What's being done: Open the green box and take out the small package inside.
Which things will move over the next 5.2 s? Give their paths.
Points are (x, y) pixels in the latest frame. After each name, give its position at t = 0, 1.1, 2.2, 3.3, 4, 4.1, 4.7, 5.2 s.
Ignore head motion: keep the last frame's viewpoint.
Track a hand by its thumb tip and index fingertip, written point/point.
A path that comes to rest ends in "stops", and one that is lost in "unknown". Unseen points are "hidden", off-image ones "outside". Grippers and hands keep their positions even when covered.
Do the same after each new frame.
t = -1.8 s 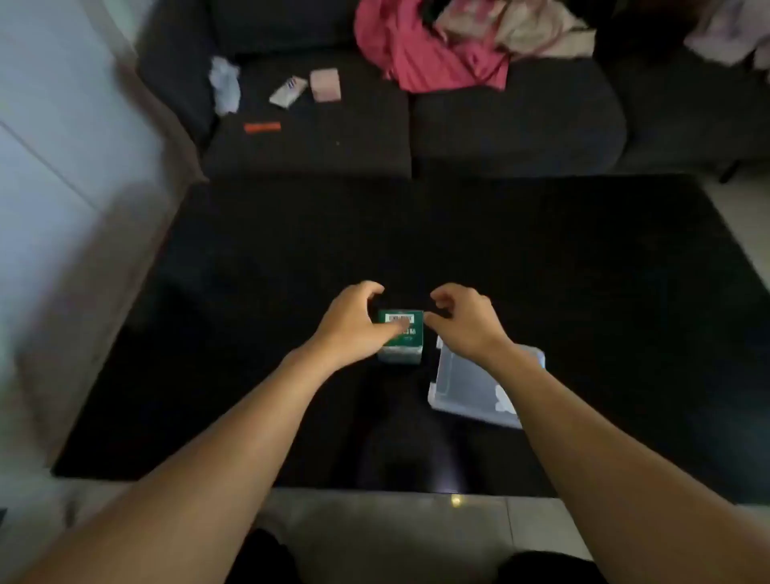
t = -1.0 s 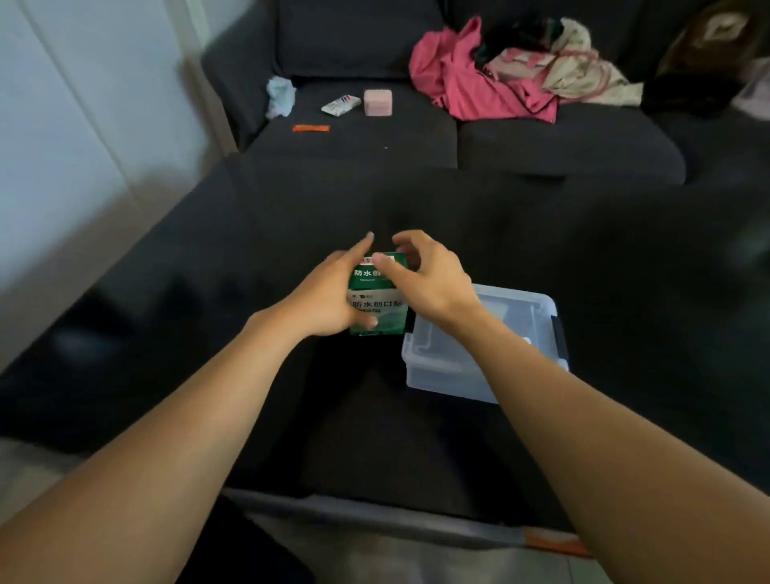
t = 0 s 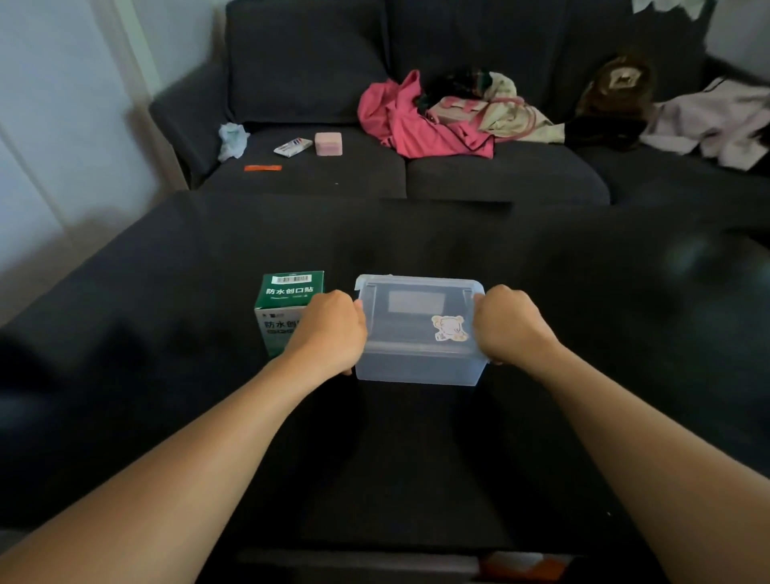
green and white bandage carton: (288, 309) (284, 321) (283, 309) (269, 318) stops
clear plastic lid with bear sticker: (420, 314) (425, 316) (425, 316) (425, 316) (425, 316) (425, 316) (531, 284) (537, 330)
left hand: (358, 295)/(348, 326) (316, 346)/(285, 293) (334, 333)/(281, 263) (354, 266)/(335, 280) (340, 330)/(351, 337) (352, 324)/(350, 319) (343, 300)/(335, 328) (260, 247)/(247, 251)
right hand: (485, 311)/(488, 317) (277, 302)/(309, 295) (330, 232)/(354, 258) (467, 274)/(501, 274) (461, 267)/(492, 263) (422, 354)/(429, 259) (487, 295)/(562, 283) (339, 252)/(330, 242)

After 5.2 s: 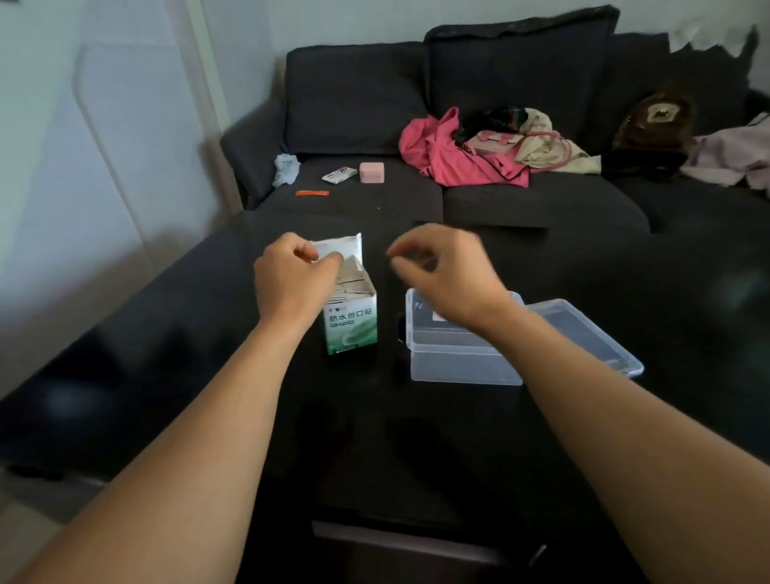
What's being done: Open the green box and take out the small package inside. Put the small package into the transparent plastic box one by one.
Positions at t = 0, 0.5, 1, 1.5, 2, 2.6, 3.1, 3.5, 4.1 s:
green and white bandage carton: (348, 307) (339, 315) (361, 329) (359, 330) (359, 333) (355, 334) (358, 325) stops
bunch of white bandage packets: hidden hidden hidden hidden hidden (370, 300) (380, 285) (374, 274) (376, 274)
left hand: (330, 255)/(319, 257) (326, 291)/(327, 309) (353, 308)/(356, 299) (355, 310)/(367, 307) (361, 314)/(366, 303) (370, 302)/(363, 281) (369, 269)/(364, 269) (355, 244)/(362, 252) (365, 251)/(403, 267)
right hand: (399, 260)/(391, 251) (371, 283)/(369, 287) (386, 309)/(384, 312) (379, 313)/(377, 316) (375, 315)/(373, 313) (375, 278)/(380, 281) (390, 244)/(391, 251) (400, 237)/(396, 242) (395, 220)/(391, 225)

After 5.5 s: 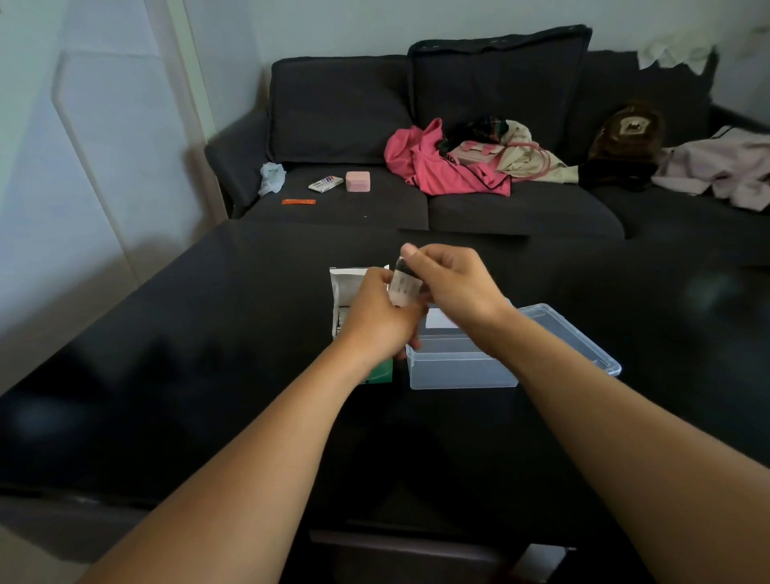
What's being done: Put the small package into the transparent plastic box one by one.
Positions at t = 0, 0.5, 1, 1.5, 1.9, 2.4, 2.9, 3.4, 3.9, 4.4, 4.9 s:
green and white bandage carton: (359, 325) (359, 325) (359, 325) (359, 325) (359, 325) (359, 325) (359, 325) (350, 343) stops
bunch of white bandage packets: (405, 285) (412, 283) (436, 342) (424, 366) stops
left hand: (419, 298)/(411, 286) (422, 305)/(409, 275) (416, 379)/(410, 373) (424, 384)/(426, 372) (423, 383)/(422, 380) (416, 382)/(413, 377) (352, 307)/(344, 299) (342, 319)/(349, 304) (347, 323)/(348, 302) (348, 312)/(347, 310) (346, 314)/(347, 312)
right hand: (405, 250)/(401, 281) (404, 294)/(401, 291) (432, 339)/(441, 336) (420, 358)/(436, 344) (423, 367)/(427, 350) (420, 355)/(422, 344) (367, 301)/(363, 308) (368, 318)/(367, 316) (365, 305)/(367, 307) (374, 319)/(368, 318) (371, 319)/(373, 322)

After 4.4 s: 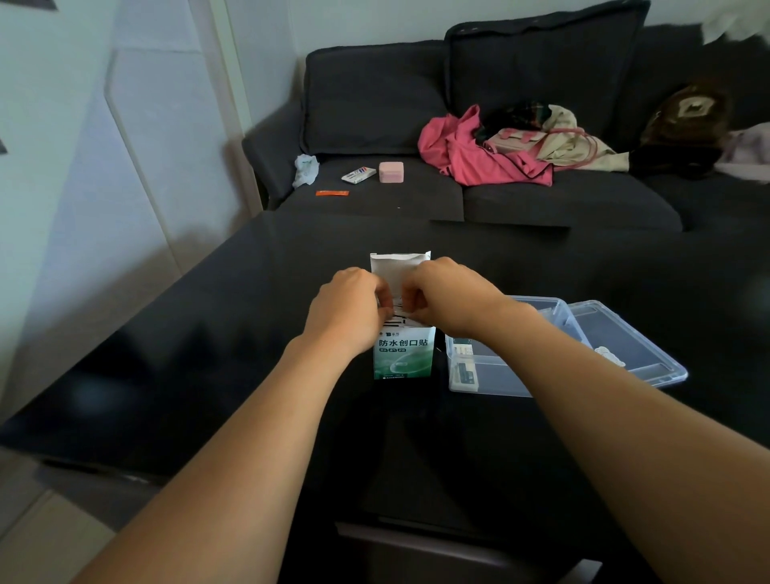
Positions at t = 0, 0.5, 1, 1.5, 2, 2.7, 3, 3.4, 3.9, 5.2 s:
green and white bandage carton: (403, 335) (403, 337) (402, 337) (421, 308) stops
bunch of white bandage packets: (401, 314) (398, 313) (408, 299) (422, 261) (443, 283) (444, 284) (444, 275) (442, 274) (443, 275) (464, 346)
left hand: (388, 304)/(387, 302) (386, 306)/(386, 304) (388, 307)/(383, 293) (431, 295)/(397, 265) (436, 270)/(449, 266) (461, 284)/(466, 280) (475, 283)/(470, 283) (465, 291)/(461, 293) (454, 301)/(458, 298) (480, 379)/(468, 331)
right hand: (415, 312)/(408, 311) (411, 312)/(413, 315) (416, 278)/(419, 276) (443, 237)/(444, 243) (460, 258)/(451, 255) (433, 234)/(435, 255) (435, 224)/(421, 240) (449, 257)/(419, 241) (444, 268)/(431, 251) (457, 353)/(470, 348)

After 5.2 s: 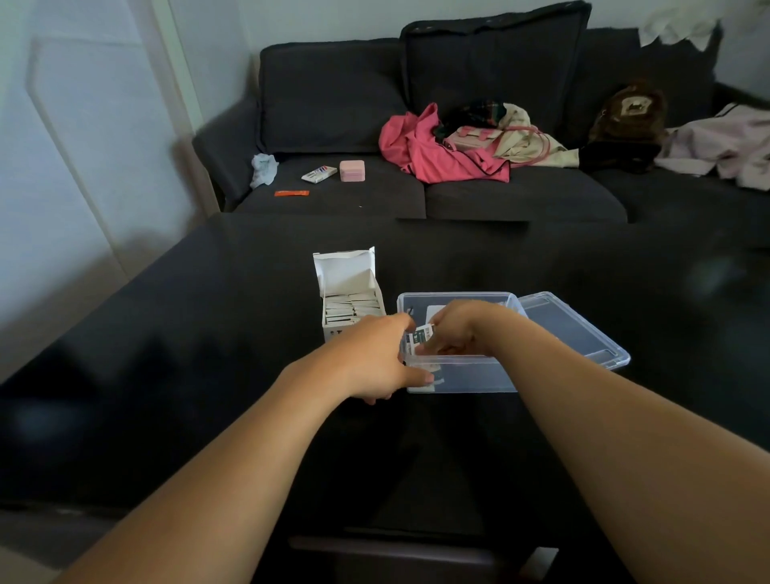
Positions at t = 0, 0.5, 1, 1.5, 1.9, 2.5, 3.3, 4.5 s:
green and white bandage carton: (350, 303) (350, 303) (350, 303) (350, 303) (341, 334) (346, 335) (348, 335) (353, 337)
bunch of white bandage packets: hidden hidden hidden hidden hidden (339, 303) (355, 304) (369, 261)
left hand: (433, 376)/(422, 328) (433, 378)/(420, 326) (405, 370)/(419, 324) (361, 279)/(350, 277) (339, 300)/(333, 294) (319, 312)/(341, 296) (344, 309)/(341, 290) (345, 256)/(357, 254)
right hand: (414, 351)/(428, 345) (415, 347)/(428, 343) (431, 356)/(423, 344) (399, 271)/(400, 274) (364, 307)/(359, 308) (357, 318)/(351, 319) (358, 287)/(356, 292) (395, 230)/(387, 228)

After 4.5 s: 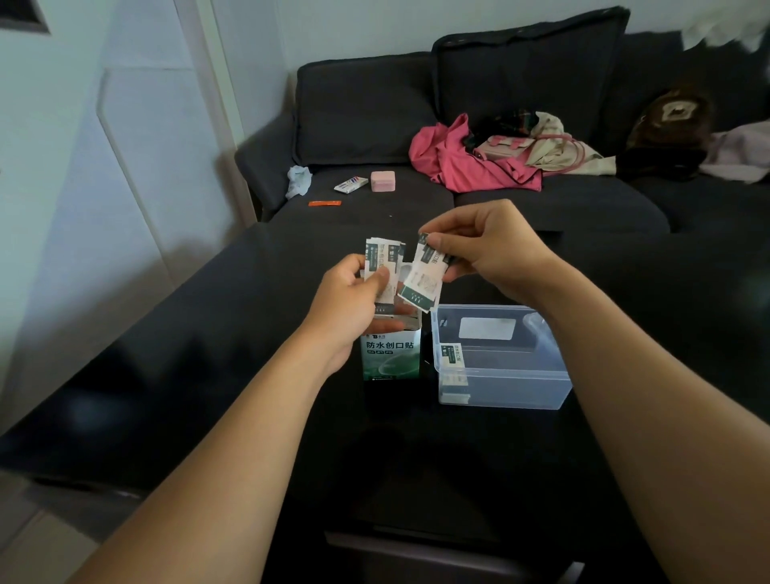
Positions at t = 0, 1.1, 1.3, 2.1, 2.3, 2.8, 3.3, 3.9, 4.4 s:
bunch of white bandage packets: (405, 271) (402, 278) (397, 284) (416, 294) (421, 295) (490, 346) (483, 373) (476, 372) (476, 374)
left hand: (383, 266)/(394, 265) (422, 282)/(411, 272) (417, 287)/(411, 275) (398, 273)/(424, 291) (402, 271)/(428, 289) (446, 336)/(454, 335) (444, 360)/(454, 353) (443, 359)/(452, 352) (382, 282)/(389, 277)
right hand: (432, 241)/(423, 240) (392, 257)/(386, 261) (374, 258)/(386, 276) (416, 275)/(409, 278) (423, 280)/(416, 283) (487, 334)/(488, 338) (475, 360)/(472, 353) (480, 361)/(471, 345) (443, 296)/(440, 290)

